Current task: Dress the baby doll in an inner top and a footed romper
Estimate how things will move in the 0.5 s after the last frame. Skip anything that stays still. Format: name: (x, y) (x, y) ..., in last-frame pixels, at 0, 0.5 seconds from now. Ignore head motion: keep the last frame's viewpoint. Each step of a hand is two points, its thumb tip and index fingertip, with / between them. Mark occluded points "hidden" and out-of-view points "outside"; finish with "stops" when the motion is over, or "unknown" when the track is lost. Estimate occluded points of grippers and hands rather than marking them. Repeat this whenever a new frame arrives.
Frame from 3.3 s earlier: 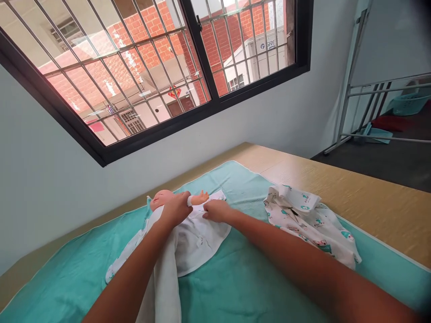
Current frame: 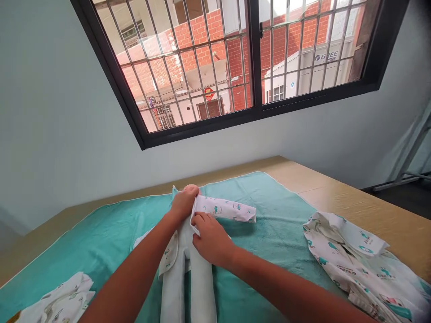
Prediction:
right hand: (199, 236)/(193, 229) (193, 247)/(187, 248)

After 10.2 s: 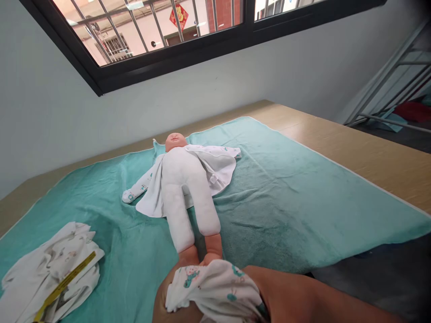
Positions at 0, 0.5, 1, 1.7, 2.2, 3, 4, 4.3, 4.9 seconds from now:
baby doll with white cloth body: (183, 176) (183, 176) (184, 176) (182, 175) (183, 175) (183, 165) stops
white romper with teal animal print: hidden (211, 299) (216, 284) (216, 265) (213, 265) (200, 226) (208, 210) (204, 215) (195, 215)

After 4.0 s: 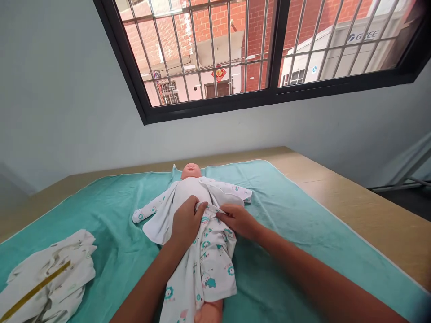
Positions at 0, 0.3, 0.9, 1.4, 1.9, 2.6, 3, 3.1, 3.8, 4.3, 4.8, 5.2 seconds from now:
white romper with teal animal print: (203, 260) (198, 266) (187, 265) (183, 265) (178, 254) (185, 252) (185, 256) (187, 256) (183, 257) (180, 253) stops
left hand: (205, 202)/(199, 210) (200, 218)/(197, 222) (193, 213)/(194, 221) (188, 216)/(188, 223) (175, 203)/(192, 210) (183, 217)/(190, 213) (183, 218)/(192, 221) (187, 234)/(193, 223) (180, 211)/(194, 215) (180, 220)/(190, 210) (177, 211)/(189, 209) (171, 211)/(185, 207)
right hand: (215, 216)/(225, 223) (215, 219)/(213, 219) (209, 219)/(199, 209) (180, 226)/(183, 222) (185, 217)/(185, 215) (187, 211)/(190, 214) (187, 221)/(187, 221) (190, 219)/(190, 218) (189, 236)/(181, 228) (191, 219)/(182, 215) (188, 212)/(182, 214) (183, 213)/(176, 211)

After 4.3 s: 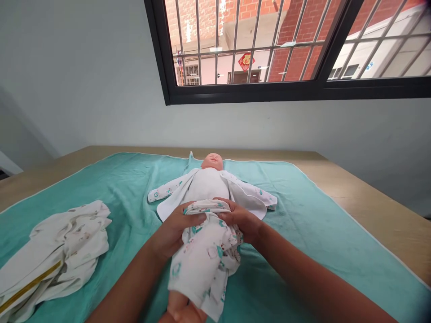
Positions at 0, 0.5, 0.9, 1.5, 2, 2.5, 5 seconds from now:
baby doll with white cloth body: (209, 190) (209, 190) (209, 190) (209, 190) (209, 190) (209, 190) (203, 200)
white romper with teal animal print: (205, 254) (209, 252) (206, 252) (204, 250) (206, 267) (183, 288) outside
left hand: (209, 217)/(218, 206) (205, 204)/(217, 204) (198, 203)/(210, 201) (200, 202)/(209, 202) (203, 281)/(198, 219) (175, 286)/(164, 251) outside/(161, 285)
right hand: (220, 217)/(208, 209) (217, 209)/(207, 208) (212, 208)/(202, 203) (214, 218)/(199, 211) (191, 238)/(187, 232) outside/(174, 289) outside

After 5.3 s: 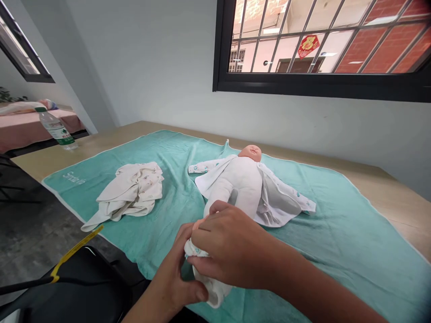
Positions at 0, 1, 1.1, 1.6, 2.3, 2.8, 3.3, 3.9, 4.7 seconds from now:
white romper with teal animal print: (210, 278) (210, 257) (212, 256) (219, 258) (221, 255) (225, 247) (224, 231) (226, 221) (231, 216)
left hand: (205, 283)/(209, 226) (202, 266)/(200, 219) (201, 265)/(200, 218) (200, 239)/(203, 218) (215, 201)/(212, 201) (223, 197)/(222, 193) (231, 180)/(229, 180) (235, 170)/(237, 172) (234, 172)/(230, 175)
right hand: (195, 257)/(211, 259) (194, 213)/(206, 229) (195, 209)/(211, 224) (204, 200)/(216, 209) (220, 199)/(224, 202) (254, 206)/(251, 207) (256, 196)/(258, 198) (265, 184)/(268, 185) (261, 179)/(261, 179)

